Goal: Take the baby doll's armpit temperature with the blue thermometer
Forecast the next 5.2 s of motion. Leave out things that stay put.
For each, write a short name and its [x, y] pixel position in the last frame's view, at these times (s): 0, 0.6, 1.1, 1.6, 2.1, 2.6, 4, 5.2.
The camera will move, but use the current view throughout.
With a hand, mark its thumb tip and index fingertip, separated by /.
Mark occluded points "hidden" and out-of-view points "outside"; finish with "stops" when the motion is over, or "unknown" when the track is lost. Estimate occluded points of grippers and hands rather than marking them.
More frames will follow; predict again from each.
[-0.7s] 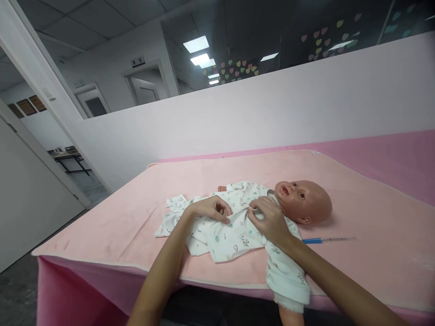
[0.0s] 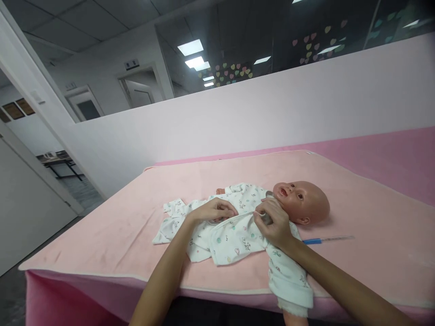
blue-tipped thermometer: [326, 240] [326, 240] [310, 240] [361, 248] [254, 199] [245, 184] hidden hidden
left hand: [236, 214]/[238, 218] [239, 199]/[241, 202] [236, 196]/[237, 203] [226, 188]/[229, 196] [222, 186]/[226, 190] [234, 192]/[237, 192] [236, 182]/[230, 192] unknown
right hand: [257, 213]/[258, 218] [320, 237]/[308, 229] [323, 245]/[298, 236] [338, 255]/[339, 241] [268, 204]/[264, 209] [249, 188]/[245, 185] [304, 177]/[283, 188] unknown

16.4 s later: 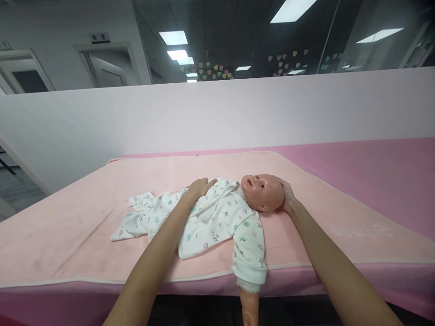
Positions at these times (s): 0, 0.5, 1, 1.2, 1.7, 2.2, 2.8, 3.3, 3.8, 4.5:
blue-tipped thermometer: hidden hidden hidden hidden hidden hidden hidden [227, 155] [282, 219] [292, 231]
left hand: [217, 180]/[210, 188] [217, 180]/[210, 188] [217, 180]/[210, 188] [217, 179]/[213, 182] [234, 192]/[230, 192] [212, 171]/[215, 179] [215, 172]/[215, 181] [237, 196]/[235, 196] [235, 194]/[237, 194] [225, 180]/[227, 179]
right hand: [273, 177]/[260, 178] [273, 177]/[260, 178] [272, 177]/[260, 178] [273, 177]/[259, 178] [275, 176]/[266, 179] [229, 185]/[230, 190] [229, 173]/[232, 180] [259, 148]/[254, 159] [310, 228]/[305, 227] [234, 197]/[228, 192]

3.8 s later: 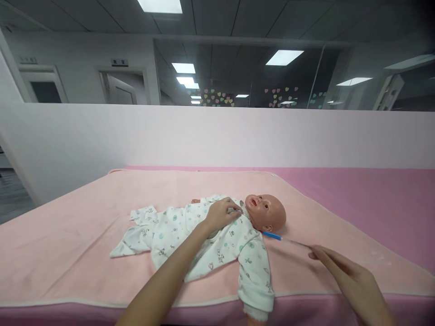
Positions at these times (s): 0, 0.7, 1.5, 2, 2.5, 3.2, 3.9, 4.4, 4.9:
blue-tipped thermometer: [288, 240] [299, 254] stops
left hand: [241, 212]/[243, 213] [232, 198]/[233, 197] [239, 207]/[241, 207] [239, 209]/[241, 208] [238, 213]/[242, 209] [236, 211]/[236, 207] [220, 221]/[224, 220] stops
right hand: [315, 250]/[310, 250] [240, 215]/[233, 210] [244, 213]/[238, 211] [240, 214]/[237, 212] [240, 214]/[238, 212] [238, 215]/[237, 212] [226, 221]/[223, 220] [229, 219]/[226, 221] [230, 218]/[228, 220]

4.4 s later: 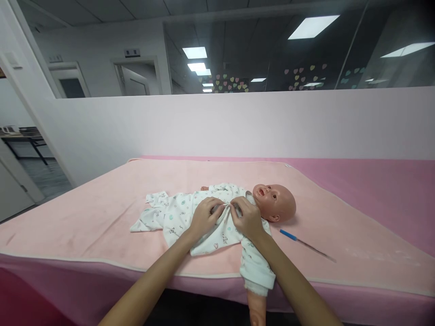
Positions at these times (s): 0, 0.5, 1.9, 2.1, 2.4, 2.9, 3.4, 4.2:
left hand: [224, 206]/[229, 208] [223, 209]/[227, 208] [223, 209]/[228, 212] [229, 213]/[233, 210] [218, 221]/[221, 210] [215, 221]/[218, 216] [213, 220]/[215, 217] [211, 221]/[214, 220]
right hand: [234, 206]/[231, 207] [235, 205]/[233, 207] [237, 204]/[235, 206] [237, 204]/[235, 206] [223, 217]/[218, 214] stops

